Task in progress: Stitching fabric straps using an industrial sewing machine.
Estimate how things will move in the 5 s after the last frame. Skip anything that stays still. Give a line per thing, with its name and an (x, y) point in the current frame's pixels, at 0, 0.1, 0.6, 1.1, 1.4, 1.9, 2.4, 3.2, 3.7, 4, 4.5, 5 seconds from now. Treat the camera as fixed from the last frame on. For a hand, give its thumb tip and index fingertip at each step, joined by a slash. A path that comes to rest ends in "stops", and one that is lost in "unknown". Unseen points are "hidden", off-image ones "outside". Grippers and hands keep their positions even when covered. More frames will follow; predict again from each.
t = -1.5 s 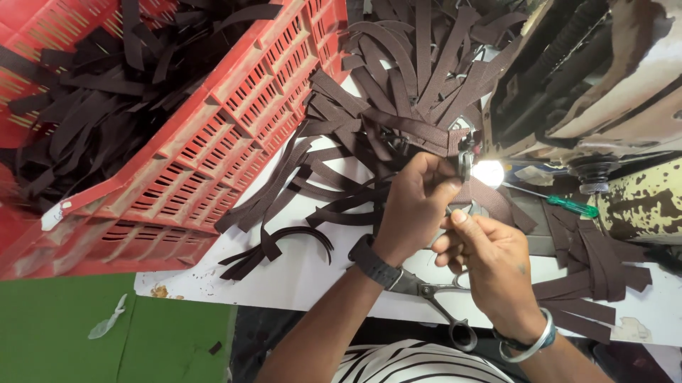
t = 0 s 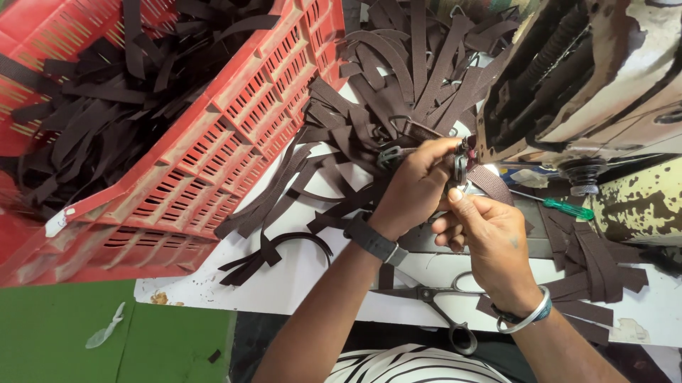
long brown webbing strap: (490, 183) (490, 183) (427, 163) (411, 140) (410, 135) (416, 170) (421, 167) (415, 156) (388, 151) stops
short brown webbing strip: (454, 179) (454, 179) (457, 173) (447, 169) (446, 169) (451, 178) (459, 162) (453, 151) stops
left hand: (448, 163)/(466, 146) (447, 167)/(467, 151) (448, 187)/(451, 158) (436, 181)/(445, 152) (439, 177)/(442, 147) (474, 251)/(445, 198) (481, 226)/(457, 173) (396, 126)/(399, 119) (399, 215)/(403, 216) (415, 222)/(417, 224) (415, 224)/(418, 226) (435, 243)/(441, 235)
right hand: (455, 193)/(440, 205) (458, 194)/(445, 205) (484, 188)/(491, 176) (484, 186)/(493, 184) (485, 185)/(496, 184) (465, 217)/(454, 222) (468, 196)/(460, 203) (516, 227)/(524, 213) (537, 211)/(524, 190) (530, 216)/(511, 193) (539, 224)/(516, 202) (546, 202)/(554, 199)

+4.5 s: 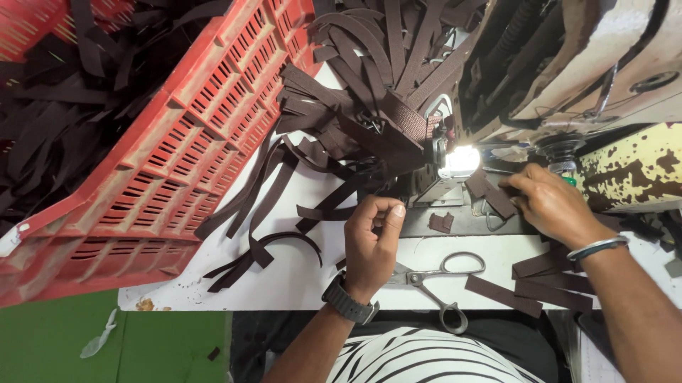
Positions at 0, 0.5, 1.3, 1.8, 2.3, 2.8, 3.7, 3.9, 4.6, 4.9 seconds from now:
short brown webbing strip: hidden (526, 170) (452, 230) (452, 221) (456, 229) (474, 229) (460, 224) (455, 225) (449, 207) (442, 191)
triangular metal ring: hidden hidden hidden hidden (481, 216) (455, 237) (451, 244) (449, 245) (450, 241) (443, 224)
left hand: (400, 211)/(403, 213) (421, 230)/(427, 221) (448, 236)/(456, 235) (438, 229)/(446, 212) (438, 239)/(460, 215) (452, 241)/(454, 230) (445, 219)/(446, 183) (436, 214)/(443, 182) (443, 200)/(441, 178) (429, 179)/(423, 159)
right hand: (527, 203)/(504, 182) (533, 180)/(541, 177) unknown

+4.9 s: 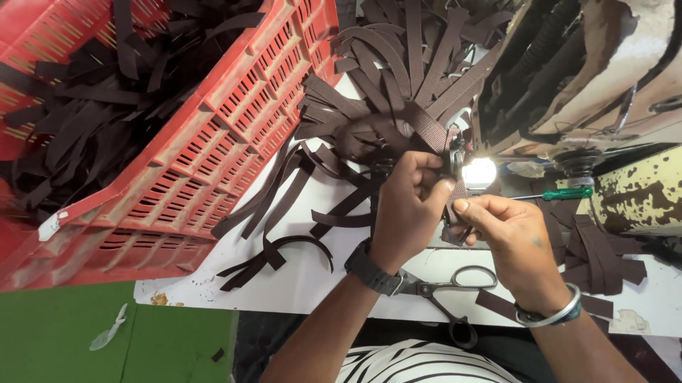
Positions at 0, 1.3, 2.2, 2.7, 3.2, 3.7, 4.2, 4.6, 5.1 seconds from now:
triangular metal ring: (456, 232) (456, 211) (456, 211) (456, 211) (458, 212) stops
long brown webbing strap: hidden (284, 246) (277, 245) (285, 239) (437, 240) (515, 201) (511, 233) (504, 234) (501, 234)
left hand: (445, 187)/(440, 167) (306, 239)/(307, 226) (258, 206)/(256, 198) (271, 202)/(273, 197) (444, 253)/(437, 235) (457, 207)/(442, 193) (453, 197)/(455, 201) (453, 198)/(451, 205) (450, 197)/(435, 191)
right hand: (463, 208)/(454, 215) (505, 219)/(493, 226) (502, 226)/(490, 230) (497, 231)/(486, 236) (456, 260)/(447, 250) (532, 211)/(519, 199) (500, 194)/(491, 185) (483, 192)/(480, 187) (474, 193)/(472, 188)

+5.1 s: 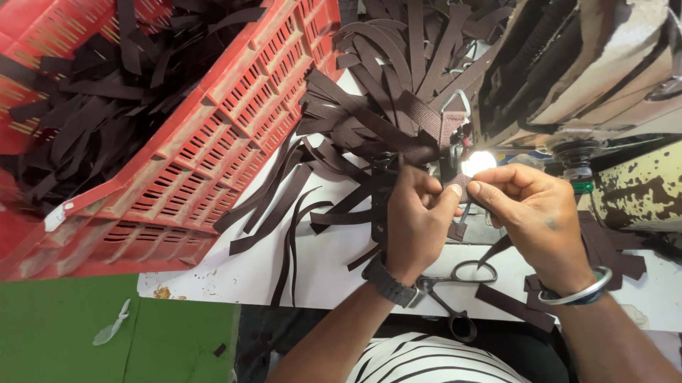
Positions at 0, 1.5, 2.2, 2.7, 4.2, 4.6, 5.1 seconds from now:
short brown webbing strip: (456, 189) (451, 172) (450, 169) (451, 170) (450, 160) (441, 157) (444, 171)
long brown webbing strap: (503, 232) (484, 168) (484, 168) (484, 169) (421, 105) (408, 103) (420, 162)
left hand: (452, 194)/(437, 189) (447, 156)/(449, 147) (449, 151)/(458, 136) (445, 149)/(468, 135) (445, 174)/(447, 146) (424, 151)/(430, 139) (450, 231)/(437, 187)
right hand: (476, 191)/(475, 186) (455, 182)/(443, 193) (454, 180)/(440, 189) (454, 180)/(441, 190) (480, 165)/(483, 162) (481, 163)/(489, 172) (461, 203)/(452, 211)

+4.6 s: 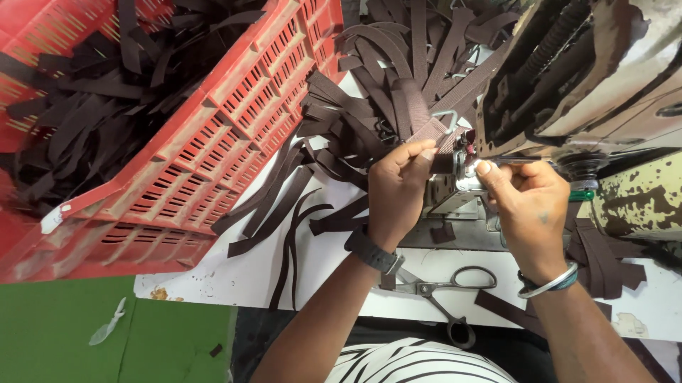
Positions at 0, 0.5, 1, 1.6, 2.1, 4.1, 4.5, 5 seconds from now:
short brown webbing strip: (445, 163) (448, 176) (450, 145) stops
long brown webbing strap: (413, 109) (427, 168) (432, 157) (424, 164) (408, 180) stops
short brown webbing strip: hidden hidden hidden hidden (554, 196) (462, 236) (467, 240) (468, 237)
left hand: (429, 156)/(434, 145) (454, 237)/(441, 193) (442, 220)/(445, 188) (412, 204)/(415, 198) (443, 255)/(439, 266) (446, 250)/(459, 226) (451, 254)/(465, 231) (450, 249)/(465, 226)
right hand: (486, 169)/(493, 179) (464, 209)/(455, 216) (495, 193)/(489, 200) (549, 225)/(557, 214) (574, 213)/(578, 193) (628, 170)/(624, 166) (527, 210)/(530, 191) (528, 210)/(521, 196)

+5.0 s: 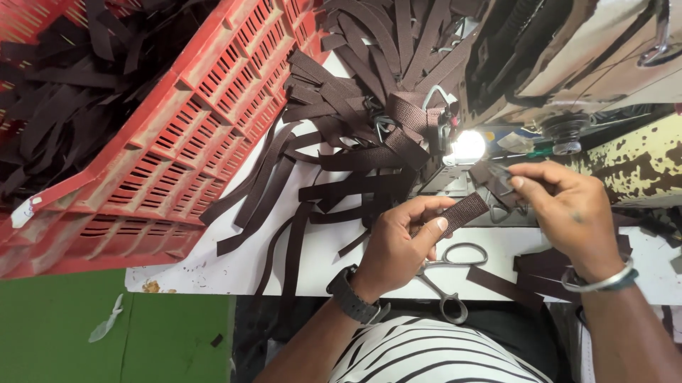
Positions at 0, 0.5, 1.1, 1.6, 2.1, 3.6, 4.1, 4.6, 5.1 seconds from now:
short brown webbing strip: (458, 215) (465, 216) (464, 220) (475, 222) (459, 212) (453, 191) (442, 168) stops
triangular metal ring: (501, 179) (495, 202) (486, 204) (456, 227) (457, 213) (456, 225) (443, 197) (446, 187) (446, 187)
left hand: (441, 228)/(455, 204) (447, 227)/(464, 207) (441, 230)/(460, 215) (450, 226)/(450, 198) (438, 215)/(437, 192) (439, 178)/(433, 154) (424, 155)/(426, 132) (330, 193)/(332, 185) (259, 224)/(257, 195)
right hand: (519, 186)/(512, 172) (513, 207)/(502, 194) (502, 203)/(493, 192) (490, 235)/(469, 211) (486, 231)/(479, 210) (459, 201)/(454, 214) (447, 172)/(440, 186) (491, 177)/(472, 182) (483, 206)/(473, 207)

